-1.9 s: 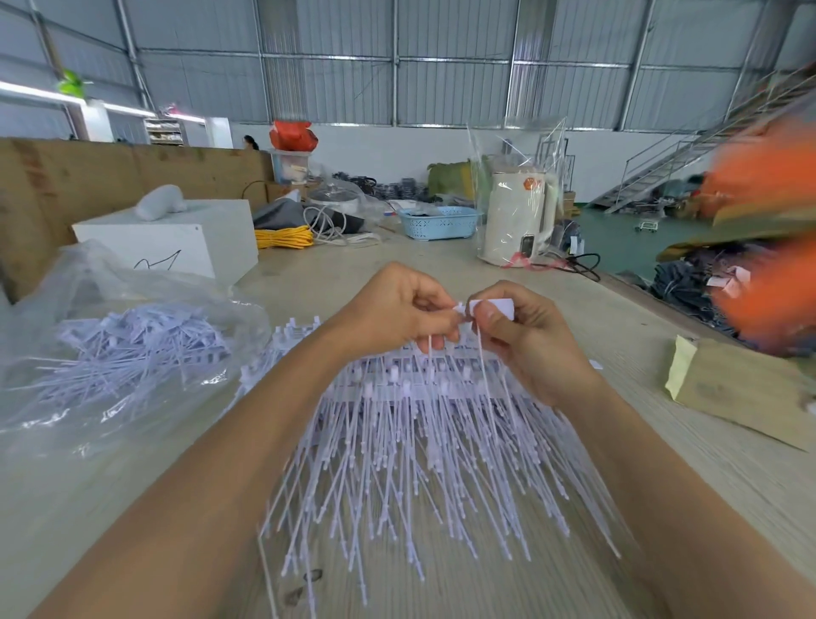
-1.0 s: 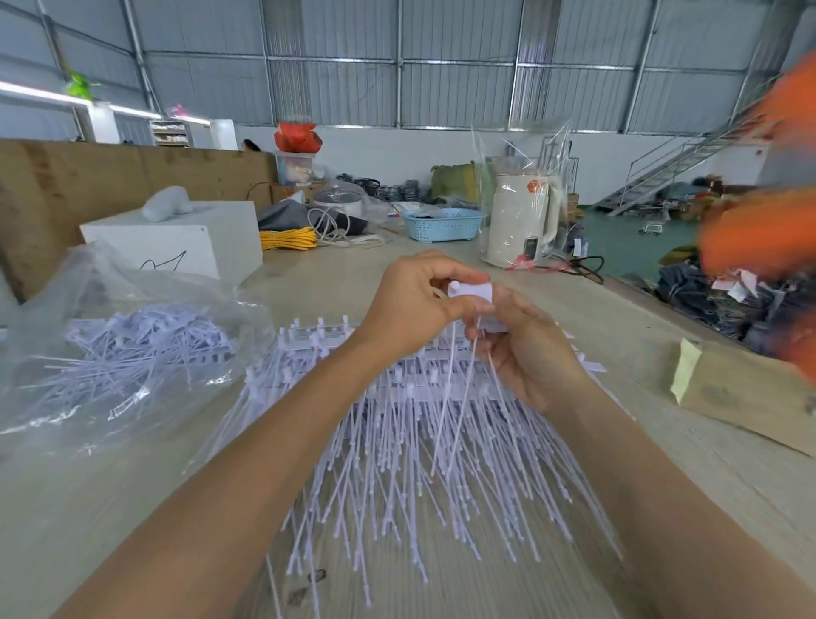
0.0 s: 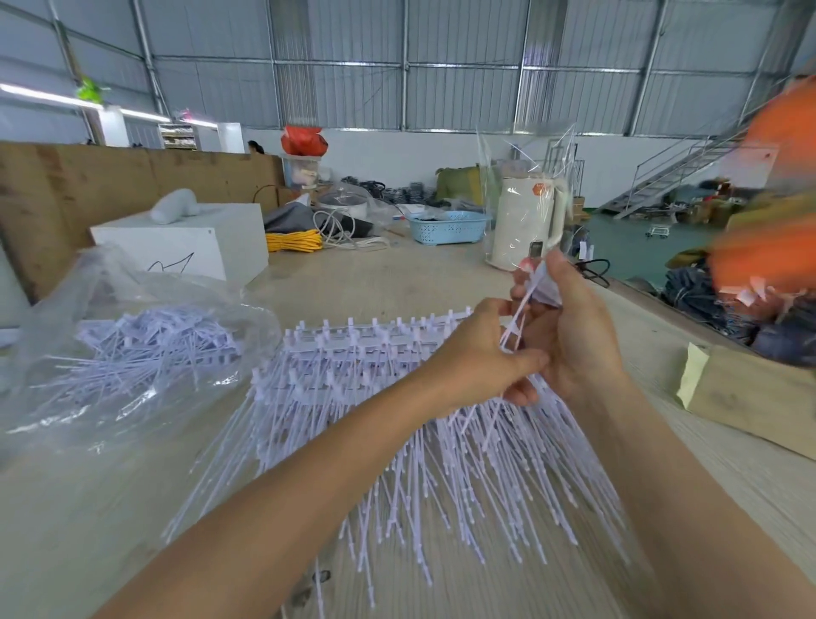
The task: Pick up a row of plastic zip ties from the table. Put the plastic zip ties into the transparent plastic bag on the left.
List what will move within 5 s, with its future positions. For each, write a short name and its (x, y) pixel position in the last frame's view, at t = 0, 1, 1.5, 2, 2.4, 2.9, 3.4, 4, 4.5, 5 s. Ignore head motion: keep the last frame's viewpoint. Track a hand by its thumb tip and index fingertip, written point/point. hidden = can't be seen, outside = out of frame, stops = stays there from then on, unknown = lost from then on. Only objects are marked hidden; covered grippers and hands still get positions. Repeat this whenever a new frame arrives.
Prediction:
small bunch of white zip ties: (529, 304) (271, 341) (110, 327) (140, 340) hidden hidden hidden hidden hidden hidden
row of white zip ties: hidden hidden hidden hidden hidden hidden (448, 350) (433, 308) (359, 361) (364, 371)
left hand: (540, 356)/(525, 314) (245, 339)/(246, 376) (121, 343)/(118, 348) (184, 352)/(155, 324) (190, 333)/(170, 312) (411, 332)/(410, 320) (434, 337)/(421, 328) (431, 297)/(418, 296) (426, 332)/(416, 329) (495, 348)/(479, 340)
right hand: (545, 250)/(521, 264) (273, 308)/(282, 310) (240, 344)/(260, 329) (260, 346)/(267, 303) (231, 325)/(250, 303) (462, 333)/(467, 327) (547, 338)/(544, 325) (516, 336)/(533, 286) (548, 347)/(527, 321) (544, 352)/(532, 320)

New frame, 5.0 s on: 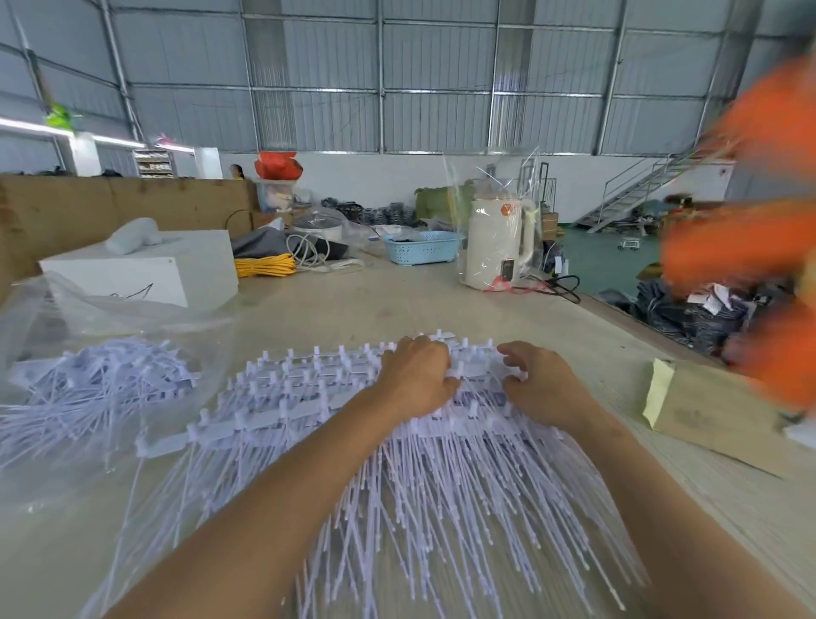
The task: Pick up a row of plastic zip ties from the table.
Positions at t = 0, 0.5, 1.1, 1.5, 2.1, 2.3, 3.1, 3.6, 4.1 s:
row of white zip ties: (325, 403) (328, 404) (352, 398) (344, 397) (324, 414) (324, 414) (325, 407) (331, 404) (336, 404)
left hand: (459, 374)/(444, 366) (467, 370)/(476, 349) (521, 386)/(506, 358) (500, 377)/(490, 371) (502, 374)/(492, 370) (483, 368)/(494, 348) (473, 373)/(455, 354) (465, 371)/(431, 393) (475, 357)/(479, 360)
right hand: (509, 375)/(497, 343) (511, 340)/(511, 337) (501, 354)/(523, 385) (499, 361)/(512, 374) (540, 304)/(542, 321) (570, 294)/(562, 287) (475, 348)/(477, 361) (481, 355)/(488, 363) (536, 335)/(534, 326)

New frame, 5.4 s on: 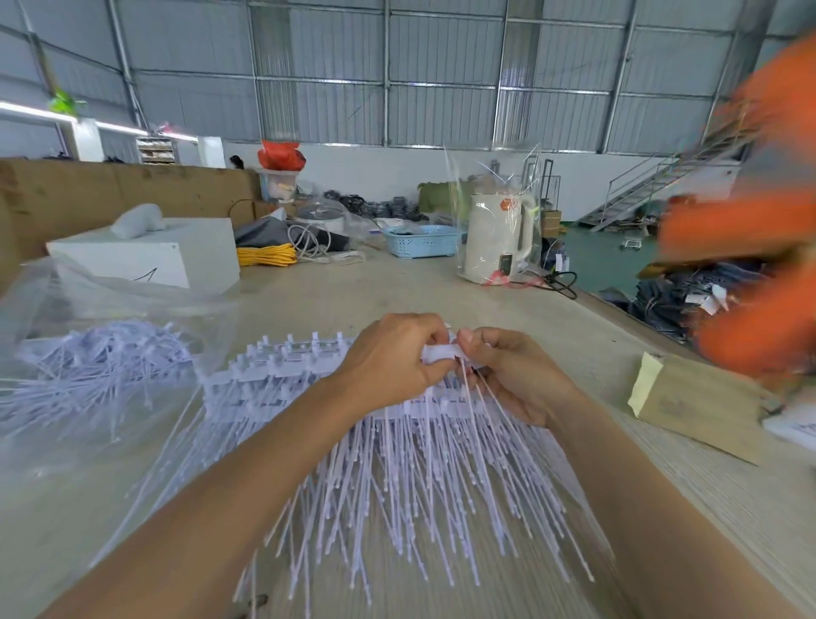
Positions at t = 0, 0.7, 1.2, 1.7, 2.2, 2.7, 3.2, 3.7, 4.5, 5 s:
row of white zip ties: (342, 365) (345, 369) (349, 376) (343, 377) (342, 374) (343, 357) (342, 356) (343, 367) (353, 367) (365, 366)
left hand: (453, 354)/(447, 336) (441, 355)/(443, 360) (460, 348)/(465, 352) (450, 350)/(460, 323) (444, 369)/(452, 303) (448, 353)/(437, 334) (431, 350)/(429, 353) (440, 347)/(420, 375) (445, 349)/(437, 323) (429, 366)/(455, 310)
right hand: (457, 331)/(447, 353) (450, 351)/(455, 360) (460, 348)/(467, 352) (545, 285)/(533, 300) (478, 299)/(449, 353) (454, 322)/(441, 343) (445, 345)/(446, 356) (438, 332)/(445, 352) (540, 292)/(540, 305) (449, 303)/(436, 360)

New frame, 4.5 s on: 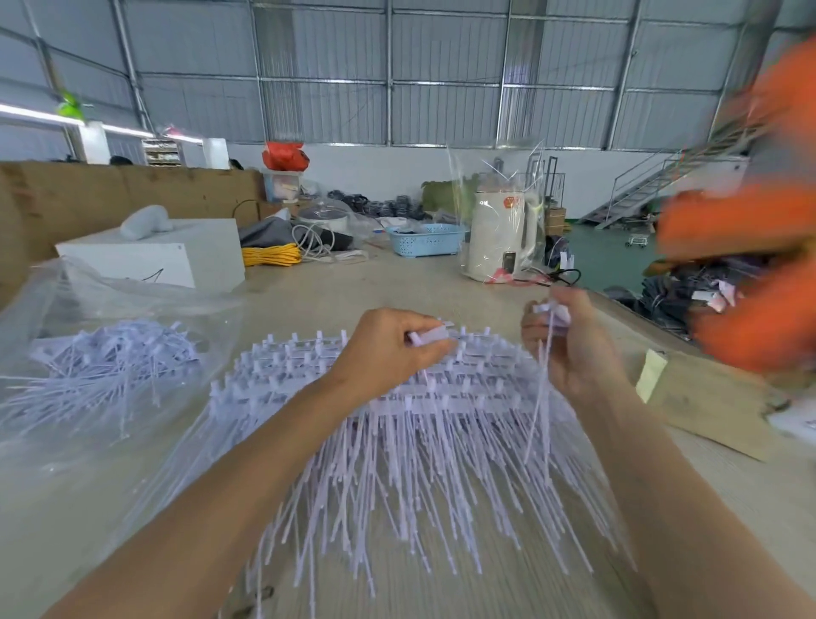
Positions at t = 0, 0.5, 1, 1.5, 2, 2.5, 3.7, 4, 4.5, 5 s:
row of white zip ties: (357, 365) (368, 363) (354, 340) (420, 344) (404, 341) (409, 344) (398, 269) (394, 318) (425, 357) (439, 355)
left hand: (447, 346)/(440, 320) (432, 363)/(458, 308) (443, 348)/(444, 337) (435, 339)/(428, 373) (412, 333)/(438, 306) (428, 351)/(433, 333) (364, 225)/(371, 217) (314, 287)/(342, 261) (441, 354)/(456, 318) (447, 355)/(434, 364)
right hand: (542, 289)/(542, 302) (451, 300)/(438, 358) (442, 331)/(434, 358) (433, 339)/(430, 349) (538, 274)/(534, 285) (468, 301)/(464, 300) (468, 313)/(461, 322) (471, 328)/(478, 338) (449, 343)/(447, 356) (445, 340)/(449, 360)

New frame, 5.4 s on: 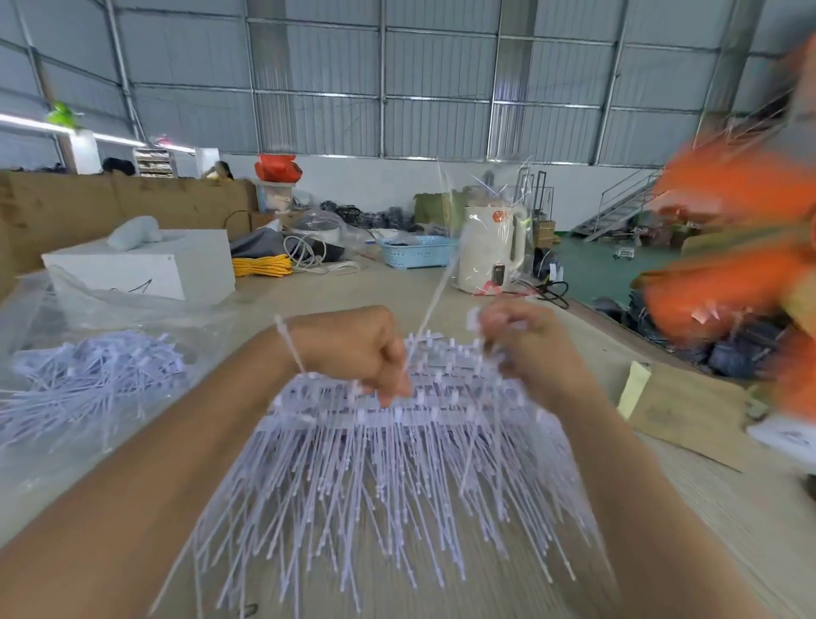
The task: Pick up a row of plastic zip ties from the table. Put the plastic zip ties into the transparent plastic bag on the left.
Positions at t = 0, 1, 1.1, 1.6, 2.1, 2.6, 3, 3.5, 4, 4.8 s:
row of white zip ties: (485, 345) (499, 334) (494, 327) (419, 361) (269, 357) (19, 346) (95, 347) hidden hidden hidden
short row of white zip ties: hidden hidden hidden hidden hidden hidden hidden hidden (354, 381) (403, 361)
left hand: (417, 384)/(400, 393) (516, 332)/(533, 351) (510, 324)/(522, 343) (450, 348)/(455, 365) (298, 344)/(297, 365) (12, 375)/(4, 411) (103, 371)/(110, 370) (131, 369)/(118, 345) (334, 383)/(349, 365) (403, 358)/(421, 340)
right hand: (480, 319)/(476, 329) (482, 262)/(480, 270) (483, 268)/(483, 267) (415, 296)/(409, 311) (273, 304)/(262, 310) (25, 320)/(68, 310) (158, 375)/(169, 366) (151, 369)/(163, 349) (388, 366)/(390, 373) (428, 352)/(426, 364)

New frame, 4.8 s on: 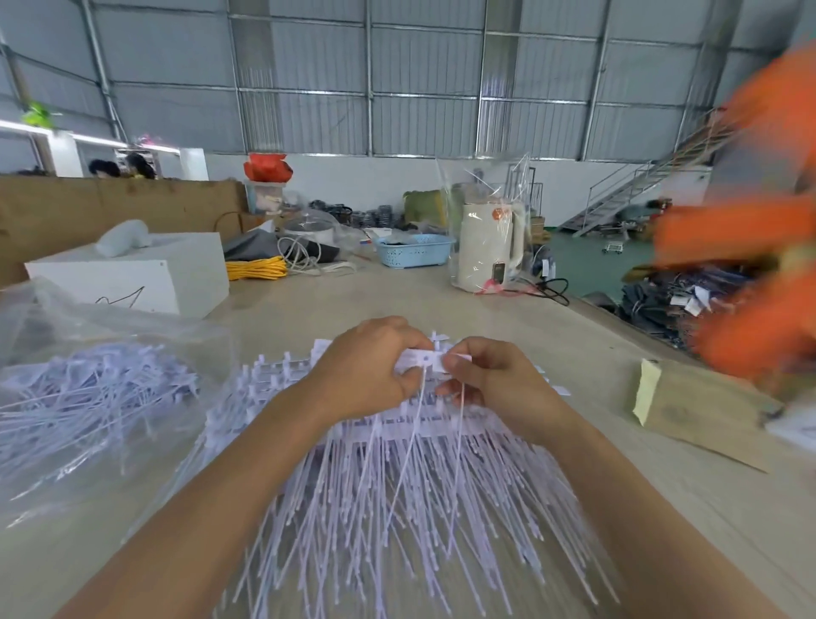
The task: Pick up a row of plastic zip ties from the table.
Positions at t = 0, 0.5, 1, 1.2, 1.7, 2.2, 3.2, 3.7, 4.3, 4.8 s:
short row of white zip ties: (418, 368) (415, 370) (421, 371) (407, 380) (422, 386) (425, 377) (405, 376) (435, 375) (434, 368) (419, 360)
left hand: (419, 365)/(435, 345) (424, 349)/(410, 368) (423, 358)/(409, 377) (425, 365)/(399, 389) (408, 391)/(441, 355) (421, 359)/(419, 375) (417, 363)/(431, 379) (434, 376)/(445, 344) (429, 341)/(420, 351) (409, 336)/(405, 352)
right hand: (443, 358)/(443, 370) (424, 366)/(421, 373) (432, 363)/(429, 371) (508, 322)/(506, 331) (428, 376)/(429, 382) (435, 373)/(431, 372) (546, 320)/(544, 317) (441, 367)/(442, 375) (439, 356)/(431, 360) (423, 350)/(422, 357)

